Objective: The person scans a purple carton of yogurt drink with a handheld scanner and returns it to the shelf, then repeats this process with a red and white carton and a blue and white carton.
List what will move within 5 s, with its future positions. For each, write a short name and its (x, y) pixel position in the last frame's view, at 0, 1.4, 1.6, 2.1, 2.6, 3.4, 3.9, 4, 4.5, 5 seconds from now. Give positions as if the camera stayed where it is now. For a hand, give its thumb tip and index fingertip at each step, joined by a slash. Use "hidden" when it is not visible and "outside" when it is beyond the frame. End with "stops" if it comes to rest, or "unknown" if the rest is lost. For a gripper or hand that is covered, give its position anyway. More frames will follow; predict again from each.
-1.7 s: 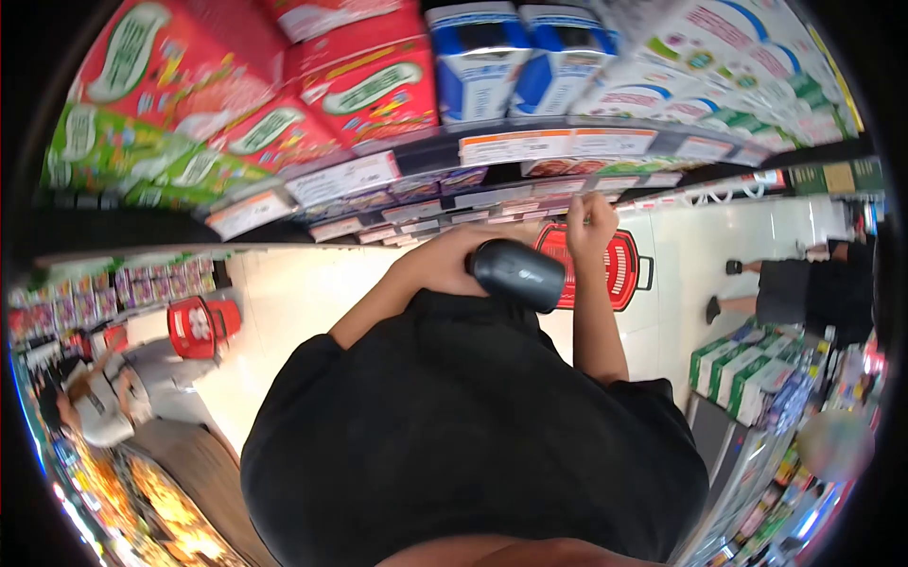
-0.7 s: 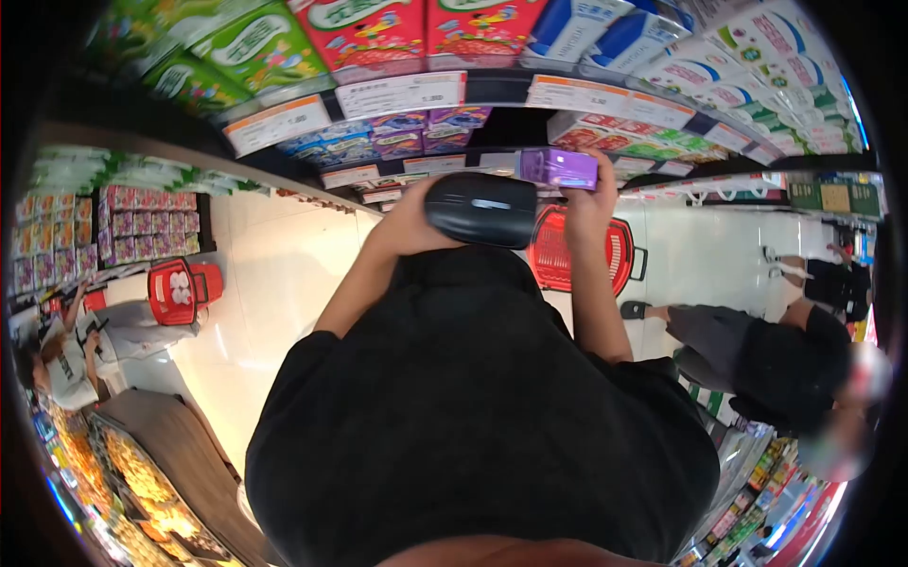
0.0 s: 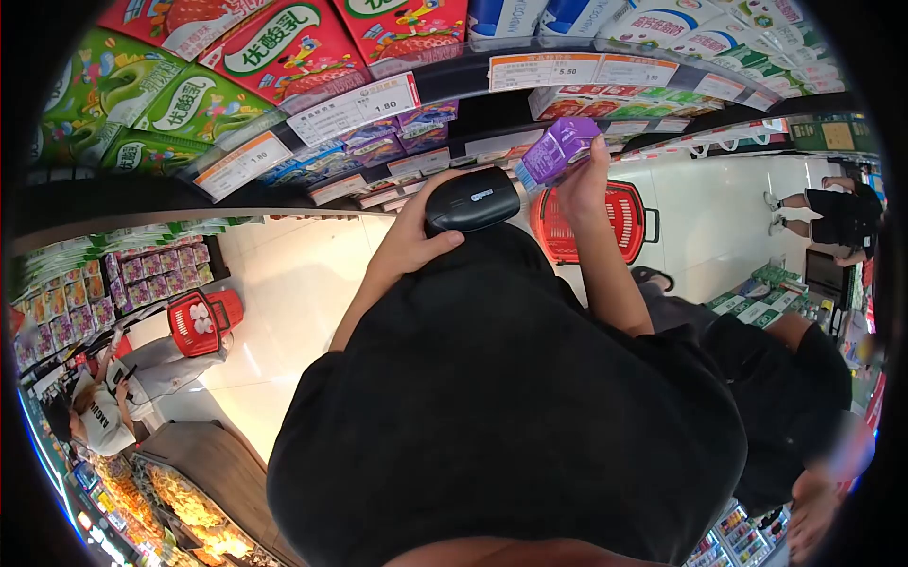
black handheld barcode scanner: (471, 201) (425, 203) (419, 207) (412, 217) (411, 234) (430, 205) stops
purple yogurt drink carton: (556, 152) hidden hidden hidden hidden (471, 116) stops
purple yogurt drink carton: hidden hidden hidden hidden (449, 131) (536, 153) (541, 149) stops
left hand: (466, 240)/(463, 173) (382, 222)/(440, 176) (377, 230)/(434, 180) (376, 244)/(425, 188) (380, 267)/(423, 205) (437, 244)/(417, 168) (430, 240)/(428, 176) stops
right hand: (600, 135)/(572, 121) (490, 86)/(488, 74) (492, 89)/(488, 81) (465, 107)/(457, 69) (474, 140)/(448, 107) (534, 147)/(548, 129) (526, 150)/(558, 123) (532, 148)/(562, 123) (533, 148)/(564, 123) (556, 144)/(558, 118)

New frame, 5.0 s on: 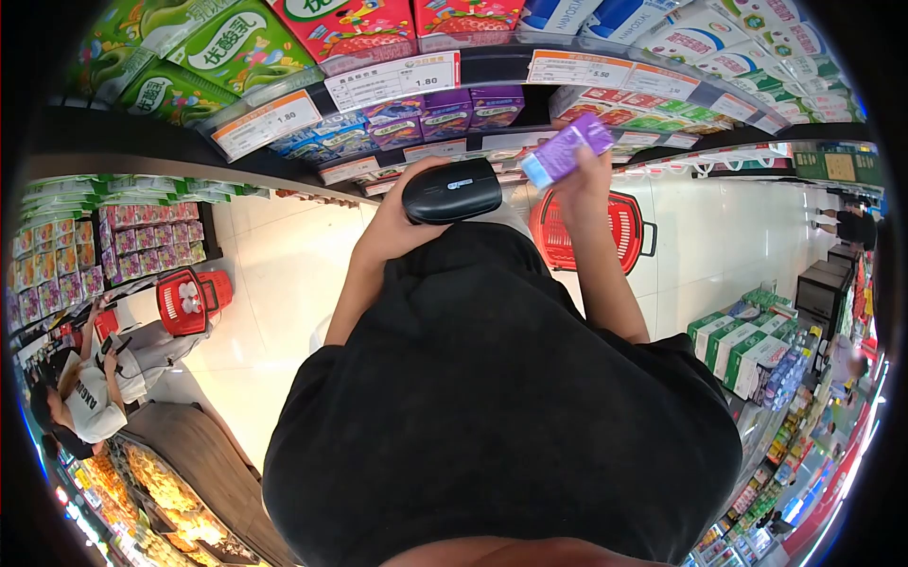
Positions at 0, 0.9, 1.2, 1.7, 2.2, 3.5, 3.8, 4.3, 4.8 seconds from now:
black handheld barcode scanner: (453, 191) (444, 196) (445, 195) (444, 191) (460, 182) (545, 194) (519, 172) (524, 179) (618, 189)
purple yogurt drink carton: (566, 150) (541, 103) (497, 96) hidden hidden hidden hidden hidden hidden
blue and white yogurt carton: (630, 20) (630, 20) (630, 20) (630, 20) (630, 20) outside (719, 62) (650, 192) (701, 165)
left hand: (447, 227)/(448, 162) (446, 232)/(439, 167) (445, 231)/(439, 167) (442, 227)/(437, 163) (456, 214)/(451, 153) (547, 227)/(538, 164) (517, 212)/(515, 139) (517, 218)/(527, 151) (602, 237)/(618, 131)
right hand: (580, 143)/(581, 120) (517, 98)/(565, 77) (467, 86)/(495, 57) (495, 103)/(498, 63) (490, 124)/(509, 84) (671, 24)/outside (767, 118)/(799, 38) (700, 181)/(663, 144) (731, 145)/(742, 136)

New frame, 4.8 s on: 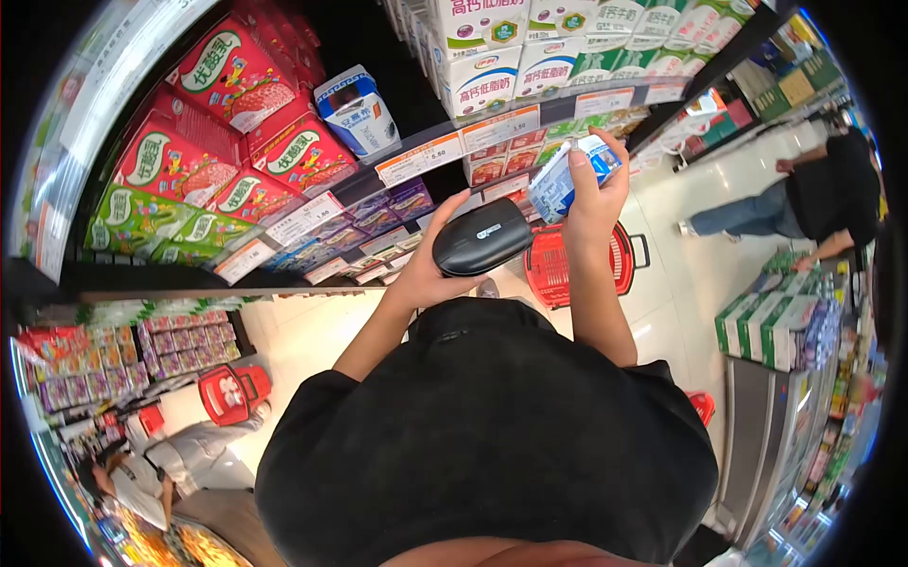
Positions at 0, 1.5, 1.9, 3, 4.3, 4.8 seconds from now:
black handheld barcode scanner: (482, 238) (471, 249) (479, 250) (450, 246) (393, 274) (403, 270)
blue and white yogurt carton: (573, 179) (560, 183) (559, 193) (538, 200) (398, 70) (382, 89)
left hand: (482, 281)/(466, 193) (481, 286)/(471, 215) (485, 288)/(478, 215) (469, 289)/(443, 211) (418, 307)/(378, 246) (424, 304)/(386, 242)
right hand: (571, 151)/(593, 132) (609, 149)/(560, 127) (605, 156)/(554, 140) (590, 162)/(533, 147) (367, 104)/(367, 60) (370, 119)/(346, 70)

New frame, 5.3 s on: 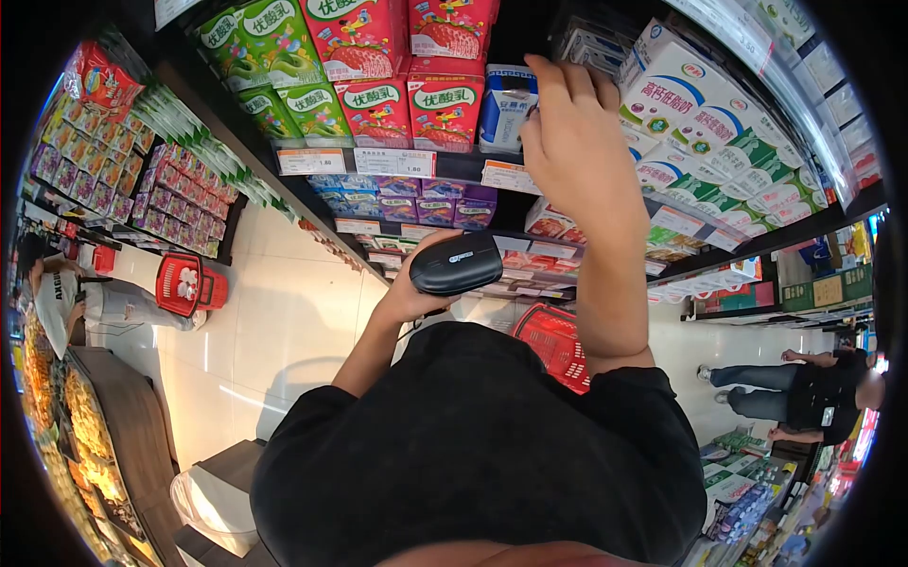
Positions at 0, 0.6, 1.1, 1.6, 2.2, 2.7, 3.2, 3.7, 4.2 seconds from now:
black handheld barcode scanner: (455, 264) (458, 271) (462, 269) (464, 262) (480, 250) (523, 264) (517, 275) (522, 283) (527, 282)
blue and white yogurt carton: (506, 109) (506, 109) (504, 112) (527, 85) (572, 285) (626, 259) (615, 267) (597, 271) (594, 267)
left hand: (456, 303)/(458, 235) (459, 311)/(459, 241) (463, 309)/(463, 239) (465, 300)/(467, 229) (478, 287)/(485, 224) (512, 298)/(531, 233) (507, 308)/(526, 245) (510, 315)/(531, 254) (513, 311)/(536, 252)
right hand: (547, 113)/(541, 62) (538, 102)/(514, 54) (532, 103)/(504, 59) (574, 101)/(540, 40) (607, 262)/(580, 243) (645, 239)/(662, 231) (632, 247)/(648, 238) (636, 252)/(621, 235) (625, 247)/(628, 240)

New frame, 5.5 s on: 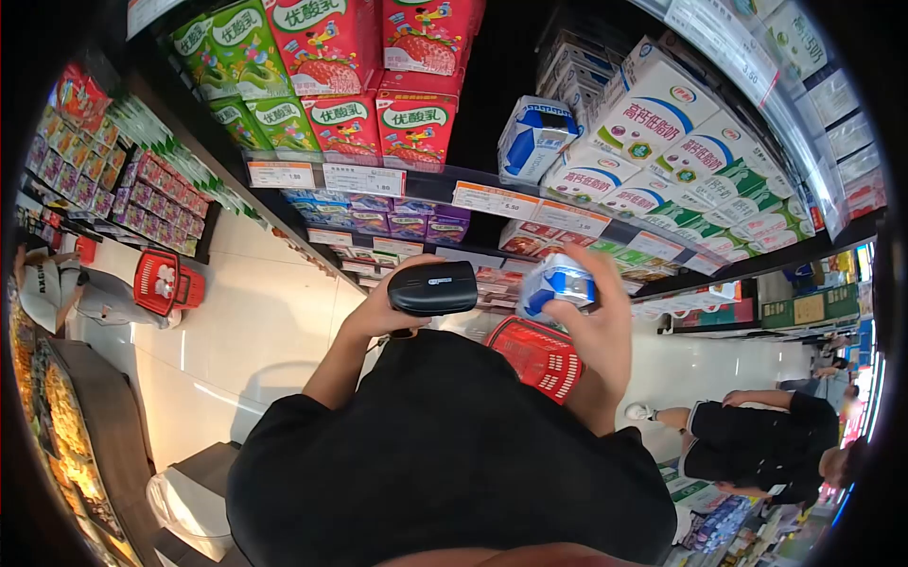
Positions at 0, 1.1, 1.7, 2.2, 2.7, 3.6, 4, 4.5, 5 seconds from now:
black handheld barcode scanner: (433, 288) (427, 275) (438, 269) (447, 257) (451, 269) (447, 247) (437, 254) (412, 260) (442, 269)
blue and white yogurt carton: (558, 288) (473, 135) (484, 127) stops
left hand: (429, 326)/(440, 261) (424, 315)/(432, 245) (431, 304)/(443, 236) (434, 291)/(459, 227) (427, 295)/(476, 248) (418, 274)/(452, 243) (408, 275)/(460, 236) (383, 286)/(435, 242) (418, 292)/(463, 246)
right hand: (544, 308)/(572, 249) (453, 140)/(496, 85) (441, 131)/(499, 73) (544, 135)/(526, 77) (524, 130)/(513, 74) (538, 126)/(508, 75) (520, 248)/(521, 235) (456, 233)/(461, 217) (471, 232)/(474, 213)

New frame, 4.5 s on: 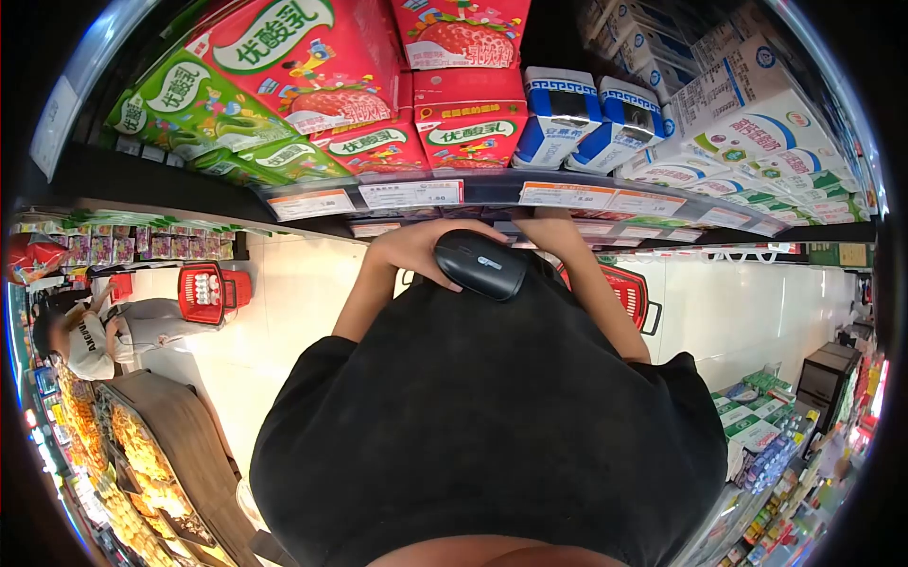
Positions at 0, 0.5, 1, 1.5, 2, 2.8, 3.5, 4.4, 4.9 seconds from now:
black handheld barcode scanner: (480, 264) (514, 270) (517, 291) (495, 298) (469, 306) (467, 290) (468, 291) (462, 282) (457, 279)
purple yogurt drink carton: hidden hidden hidden (535, 226) (555, 281) (543, 268) (553, 258) (542, 252) (534, 245)
left hand: (454, 295)/(502, 241) (491, 296)/(534, 244) (504, 323)/(530, 271) (488, 323)/(508, 306) (457, 344)/(472, 317) (454, 329)/(470, 316) (455, 330)/(469, 318) (448, 320)/(468, 306) (444, 316)/(461, 306)
right hand: (515, 212)/(517, 190) (530, 206)/(529, 185) (505, 211)/(520, 195) (528, 232)/(542, 205) (591, 267)/(541, 245) (567, 253)/(553, 239) (575, 245)/(570, 227) (560, 234)/(554, 225) (549, 244)/(550, 226)

